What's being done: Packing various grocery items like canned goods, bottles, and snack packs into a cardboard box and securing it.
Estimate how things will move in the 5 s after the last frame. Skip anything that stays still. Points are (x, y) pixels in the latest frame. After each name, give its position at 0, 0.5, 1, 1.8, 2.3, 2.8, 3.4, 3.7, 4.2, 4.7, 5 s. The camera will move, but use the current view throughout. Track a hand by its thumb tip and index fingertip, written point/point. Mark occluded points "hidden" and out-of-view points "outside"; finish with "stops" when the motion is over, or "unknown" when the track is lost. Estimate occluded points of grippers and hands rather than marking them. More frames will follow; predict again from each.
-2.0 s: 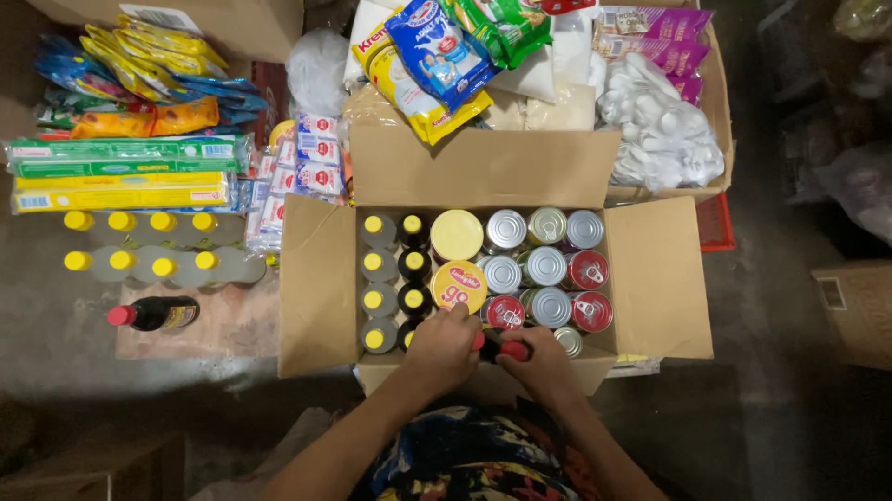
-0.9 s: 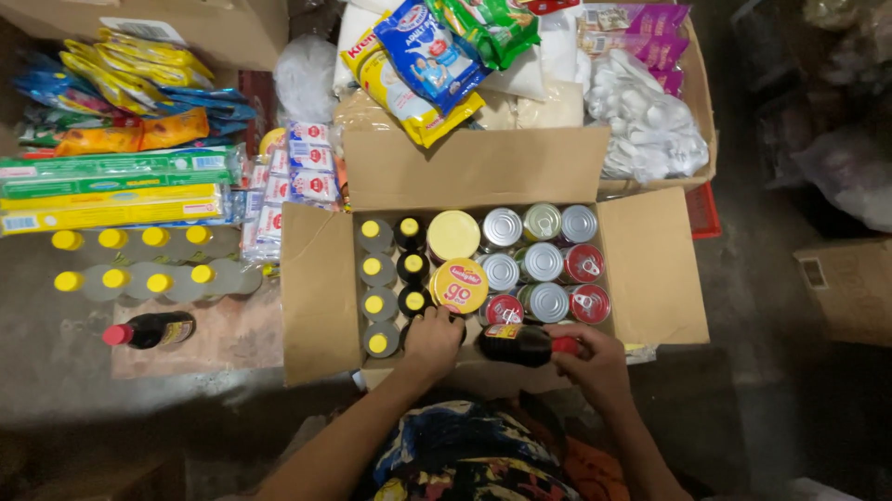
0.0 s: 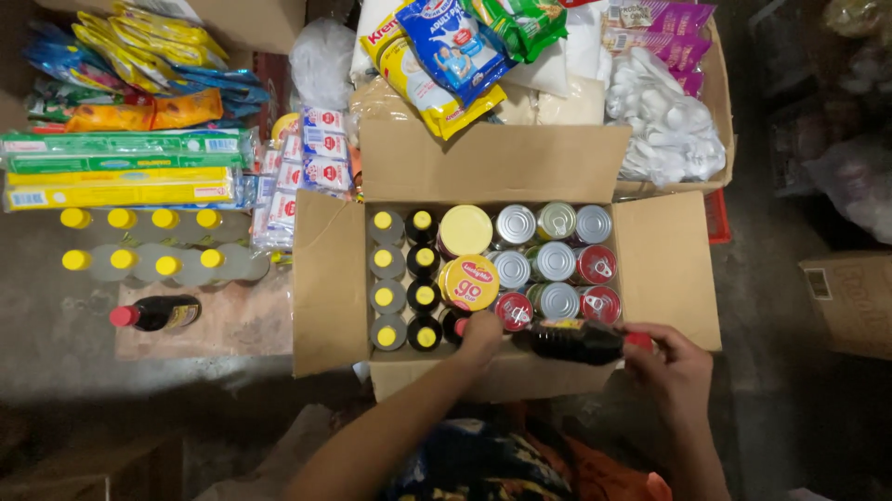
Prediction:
dark sauce bottle with red cap: (580, 341) (573, 380) (553, 356) (489, 329) (481, 328) (477, 325) (477, 331) (480, 325) stops
left hand: (498, 330)/(494, 331) (495, 308)/(499, 306) (490, 307)/(501, 306) (449, 338)/(450, 311) (457, 333)/(453, 314) (458, 334)/(454, 312) (462, 331)/(448, 316) (445, 330)/(442, 303) (432, 315)/(431, 282) (432, 317)/(434, 277) (425, 312)/(423, 276)
right hand: (627, 345)/(628, 326) (616, 393)/(617, 369) (586, 371)/(591, 345) (504, 329)/(506, 314) (484, 342)/(489, 326) (476, 341)/(488, 331) (481, 338)/(489, 333) (481, 309)/(494, 288) (458, 306)/(479, 251) (458, 306)/(480, 251) (480, 306)/(510, 254)

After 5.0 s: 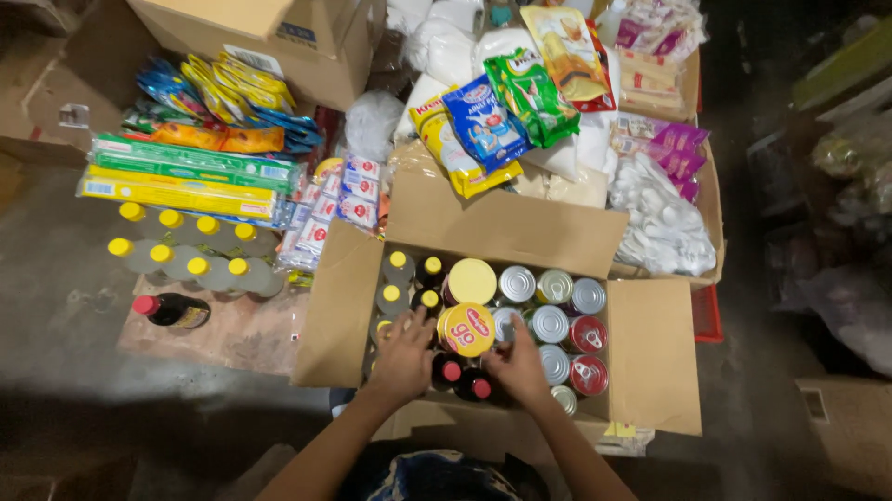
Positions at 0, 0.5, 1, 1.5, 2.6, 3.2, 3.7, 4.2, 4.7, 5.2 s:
cardboard box of groceries with red print: (493, 335) (493, 335) (486, 325) (491, 326) (491, 331) (485, 316) (479, 314) (484, 308) (487, 314) (485, 317)
left hand: (428, 355)/(431, 320) (302, 396)/(311, 391) (294, 327)/(307, 317) (421, 340)/(424, 314) (416, 355)/(419, 317) (382, 371)/(410, 338) (400, 332)/(410, 329) (424, 339)/(425, 318) (447, 330)/(438, 286) (442, 325)/(438, 288)
right hand: (480, 358)/(514, 314) (596, 427)/(590, 437) (697, 396)/(679, 390) (573, 374)/(590, 359) (571, 378)/(591, 406) (579, 419)/(624, 433) (596, 369)/(629, 369) (559, 349)/(617, 341) (556, 348)/(602, 333) (545, 254)/(562, 220)

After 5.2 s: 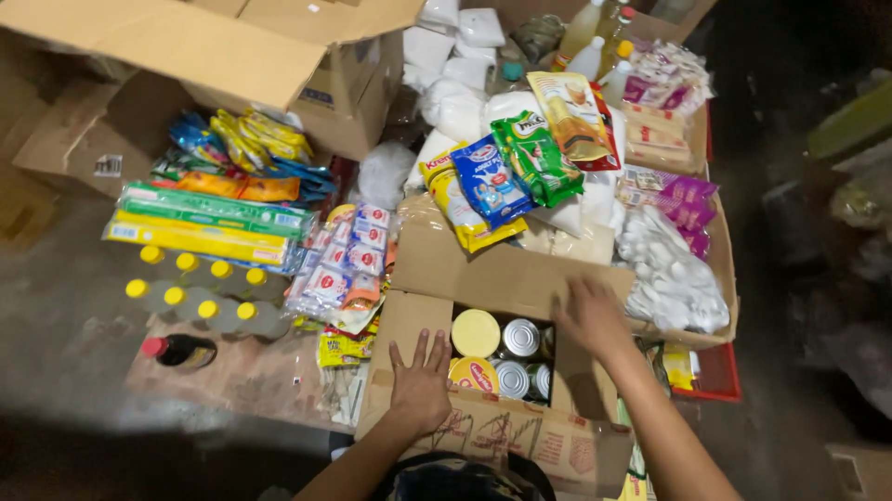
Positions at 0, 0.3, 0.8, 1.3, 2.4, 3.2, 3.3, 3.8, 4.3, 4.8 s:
gray-blue plastic twine: hidden hidden (485, 275) (485, 275) (485, 275) (485, 275) (485, 275) (486, 277) (480, 286) (476, 291)
left hand: (448, 384)/(445, 344) (446, 384)/(442, 343) (448, 390)/(443, 344) (454, 387)/(443, 352) (461, 371)/(449, 337) (520, 386)/(510, 341) (517, 384)/(509, 342) (515, 390)/(514, 358) stops
right hand: (556, 313)/(573, 277) (520, 287)/(529, 251) (524, 321)/(519, 306) (506, 382)/(522, 339) (566, 396)/(593, 348) (576, 376)/(584, 349) (576, 378)/(582, 352) (508, 314)/(510, 297) (496, 296)/(499, 292) (497, 301)/(498, 287)

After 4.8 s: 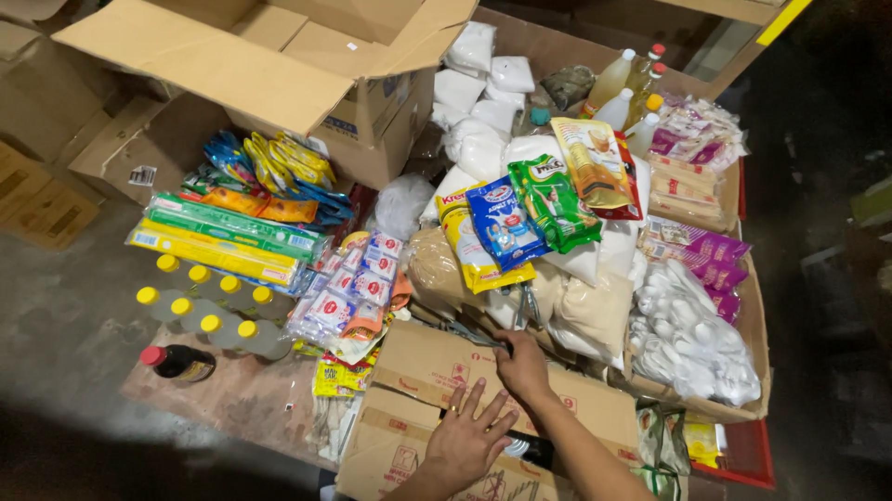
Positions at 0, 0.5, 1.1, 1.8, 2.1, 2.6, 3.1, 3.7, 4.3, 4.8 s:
cardboard box of groceries with red print: (493, 434) (493, 439) (494, 451) (501, 447) (501, 448) (501, 449) (503, 462) (501, 451) (507, 451) (511, 451)
gray-blue plastic twine: (478, 334) (491, 349) (528, 371) (493, 420) (495, 423) (497, 418) (509, 441) (493, 454) (490, 462) (481, 456)
left hand: (508, 442)/(514, 411) (507, 442)/(508, 411) (500, 475)/(503, 410) (500, 465)/(504, 416) (497, 471)/(503, 414) (490, 464)/(498, 417) (495, 466)/(511, 413) (497, 462)/(497, 432) (503, 458)/(489, 435) (498, 459)/(488, 436)
right hand: (496, 348)/(499, 333) (508, 361)/(504, 350) (525, 391)/(512, 394) (505, 426)/(507, 408) (505, 427)/(508, 404) (505, 430)/(510, 407) (499, 480)/(501, 468) outside/(491, 500) outside outside

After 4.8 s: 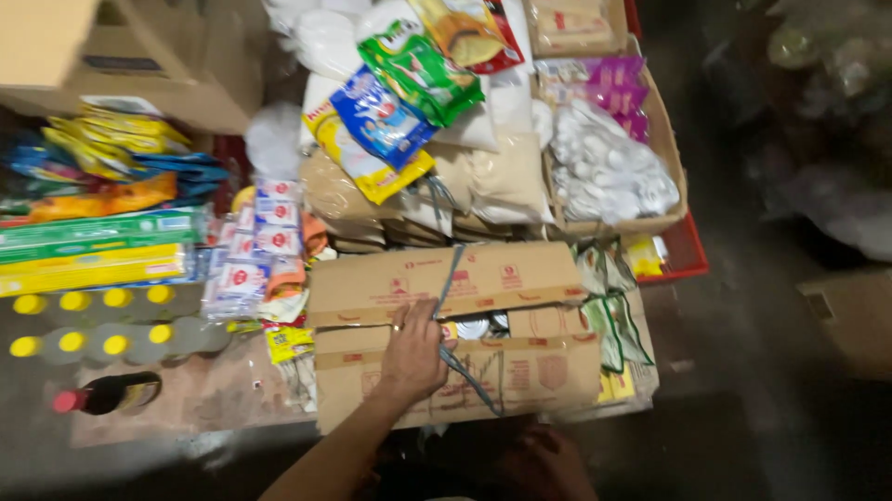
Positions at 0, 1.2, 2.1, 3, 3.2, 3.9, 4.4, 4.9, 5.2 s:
cardboard box of groceries with red print: (453, 331) (443, 323) (432, 314) (450, 326) stops
gray-blue plastic twine: (443, 348) (435, 319) (402, 348) (377, 330) (373, 317) (406, 280) (436, 271) (412, 270) (417, 266)
left hand: (453, 344)/(438, 328) (445, 352)/(435, 325) (408, 346)/(416, 320) (365, 341)/(365, 334) (353, 332)/(346, 333) (357, 296)/(350, 292) (411, 272)/(423, 266) (409, 271)/(407, 277) (410, 271)/(413, 275)
right hand: (529, 439)/(527, 428) (442, 457)/(447, 444) outside (489, 396)/(481, 409) (457, 385)/(449, 401) (441, 321)/(426, 333) (463, 309)/(449, 337) (439, 294)/(424, 286) (437, 291)/(430, 287)

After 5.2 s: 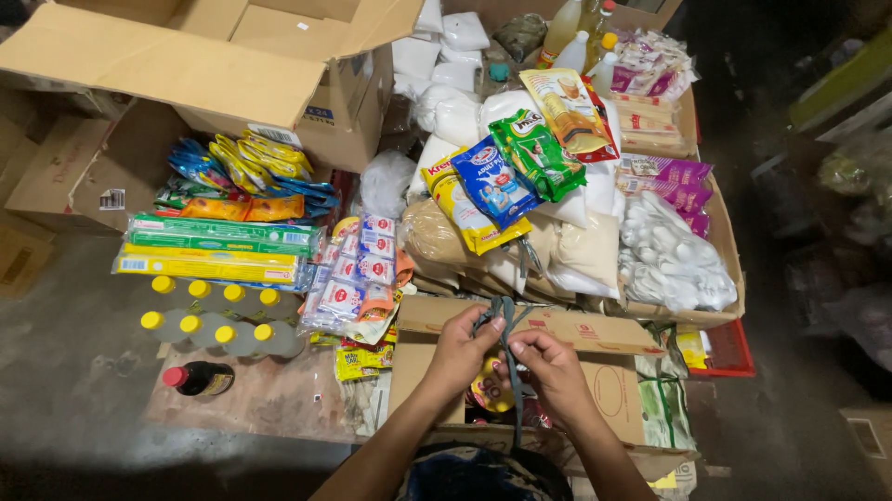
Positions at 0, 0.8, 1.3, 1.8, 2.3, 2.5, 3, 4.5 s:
cardboard box of groceries with red print: (521, 384) (521, 384) (521, 384) (521, 384) (521, 384) (521, 384) (521, 384) (504, 370)
gray-blue plastic twine: (505, 320) (533, 316) (533, 323) (537, 333) (526, 333) (564, 333) (589, 328) (510, 359)
left hand: (501, 324)/(501, 328) (514, 318)/(526, 317) (511, 316)/(523, 321) (522, 331)/(526, 331) (524, 336)/(529, 345) (525, 323)/(521, 322) (597, 321)/(608, 305) (480, 380)/(479, 335)
right hand: (518, 346)/(509, 341) (541, 328)/(537, 319) (548, 334)/(542, 321) (550, 336)/(542, 321) (534, 349)/(537, 337) (587, 354)/(590, 345) (620, 313)/(622, 303) (506, 388)/(492, 410)

